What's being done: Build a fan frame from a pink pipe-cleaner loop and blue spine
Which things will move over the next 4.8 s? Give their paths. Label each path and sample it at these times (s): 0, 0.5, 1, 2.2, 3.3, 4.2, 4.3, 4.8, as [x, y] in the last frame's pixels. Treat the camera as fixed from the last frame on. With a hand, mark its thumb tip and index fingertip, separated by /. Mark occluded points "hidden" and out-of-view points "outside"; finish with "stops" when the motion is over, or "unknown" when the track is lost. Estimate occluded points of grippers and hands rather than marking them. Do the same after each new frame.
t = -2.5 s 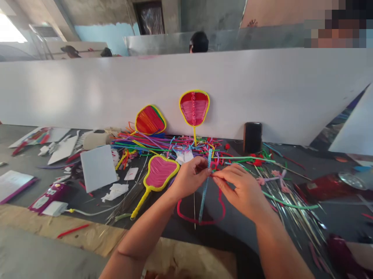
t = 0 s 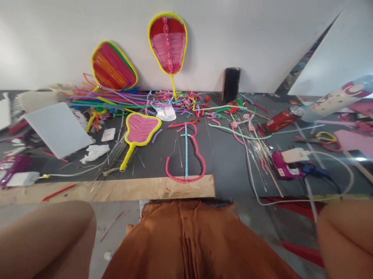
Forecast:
pink pipe-cleaner fan frame with blue spine: [186, 155] [186, 155] [186, 155] [185, 174] [184, 175] [184, 175] [184, 175] [188, 171]

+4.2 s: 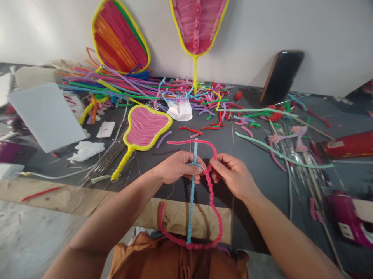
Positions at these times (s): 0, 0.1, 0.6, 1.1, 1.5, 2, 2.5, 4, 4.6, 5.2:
pink pipe-cleaner fan frame with blue spine: [192, 195] [193, 195] [198, 191] [196, 192] [194, 192] [194, 193] [198, 189] [203, 189] stops
left hand: [209, 171]/[204, 170] [209, 169]/[205, 169] [209, 163]/[205, 162] [208, 164]/[204, 163] [211, 168]/[204, 166] [211, 171]/[206, 169] [210, 161]/[203, 162] [207, 162]/[199, 146] [205, 165]/[206, 156] [208, 164]/[207, 154]
right hand: [212, 161]/[211, 167] [213, 160]/[211, 163] [204, 172]/[205, 164] [211, 165]/[210, 154] [215, 163]/[214, 164] [211, 159]/[210, 160] [210, 168]/[206, 162] [214, 167]/[210, 168] [211, 167]/[207, 166] [210, 167]/[208, 166]

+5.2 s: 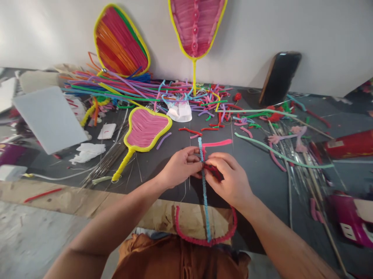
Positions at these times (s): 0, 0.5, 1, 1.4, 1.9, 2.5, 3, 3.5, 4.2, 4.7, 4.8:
pink pipe-cleaner fan frame with blue spine: [205, 191] [202, 191] [202, 193] [201, 193] [199, 192] [198, 192] [195, 191] [192, 190] [205, 172] [219, 152] [233, 141]
left hand: [207, 164]/[206, 154] [205, 162]/[204, 155] [206, 163]/[203, 154] [205, 163]/[204, 153] [205, 164]/[204, 155] [204, 161]/[201, 153] [205, 161]/[201, 151] [206, 165]/[202, 155] [205, 164]/[207, 160] [229, 169]/[239, 150] [229, 164]/[243, 150]
right hand: [209, 168]/[207, 167] [212, 165]/[209, 164] [214, 164]/[213, 168] [217, 165]/[210, 167] [214, 166]/[211, 168] [214, 167]/[211, 170] [235, 156]/[235, 160] [242, 152]/[247, 142] [227, 153]/[226, 157] [249, 155]/[244, 152] [252, 153]/[246, 151]

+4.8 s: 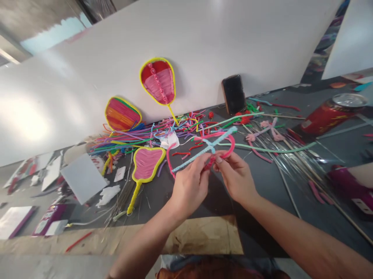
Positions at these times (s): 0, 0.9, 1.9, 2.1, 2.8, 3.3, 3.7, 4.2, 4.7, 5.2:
pink pipe-cleaner fan frame with blue spine: [201, 154] [192, 164] [184, 170] [182, 169] [178, 156] [172, 156] [187, 156] [196, 156] [200, 157] [197, 158]
left hand: [206, 172]/[212, 158] [203, 170]/[202, 177] [202, 173]/[203, 183] [202, 173]/[205, 175] [200, 168]/[201, 166] [186, 172]/[184, 171] [189, 187]/[191, 173] [193, 186]/[192, 181] [192, 184]/[192, 177] [193, 183]/[194, 177]
right hand: [215, 159]/[213, 158] [206, 166]/[205, 171] [202, 171]/[202, 175] [204, 166]/[205, 170] [204, 165]/[205, 167] [203, 175]/[196, 175] [197, 186]/[192, 184] [197, 183]/[196, 186] [198, 179]/[195, 182] [200, 182]/[197, 183]

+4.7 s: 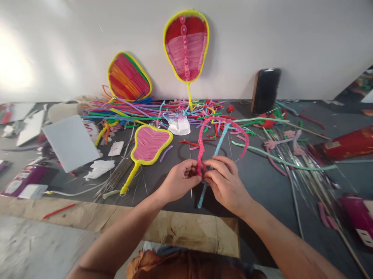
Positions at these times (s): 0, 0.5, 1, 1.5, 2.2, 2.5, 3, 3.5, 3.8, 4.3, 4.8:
pink pipe-cleaner fan frame with blue spine: [217, 151] [211, 152] [213, 151] [209, 150] [184, 143] [193, 147] [210, 148] [208, 140] [224, 140] [232, 151] [228, 157]
left hand: [201, 178]/[202, 171] [202, 178]/[204, 171] [205, 177]/[203, 168] [206, 177]/[201, 169] [187, 157]/[182, 154] [187, 159]/[185, 155] [195, 167]/[197, 160] [196, 165]/[193, 156] [195, 165]/[196, 155] [191, 168]/[199, 158] [187, 169]/[200, 159]
right hand: [209, 175]/[204, 177] [209, 178]/[205, 178] [210, 177]/[206, 178] [212, 175]/[207, 176] [205, 190]/[197, 184] [214, 174]/[207, 173] [224, 165]/[218, 165] [226, 161]/[222, 161] [243, 165]/[239, 162] [212, 159]/[208, 160] [201, 164]/[201, 167]

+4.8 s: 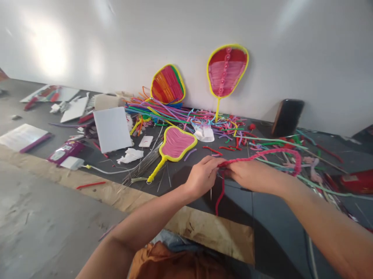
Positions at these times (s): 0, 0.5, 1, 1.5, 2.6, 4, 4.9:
pink pipe-cleaner fan frame with blue spine: [256, 164] [258, 164] [250, 163] [244, 133] [268, 156] [261, 150] [247, 143]
left hand: [216, 168]/[229, 161] [217, 168]/[221, 166] [215, 167]/[218, 167] [218, 156]/[213, 156] [230, 170]/[224, 169] [224, 167]/[223, 163] [218, 158]/[215, 155]
right hand: [227, 167]/[226, 170] [233, 169]/[234, 175] [237, 185]/[228, 173] [224, 182]/[221, 187] [246, 165]/[245, 171] [230, 180]/[221, 176] [240, 208]/[236, 206]

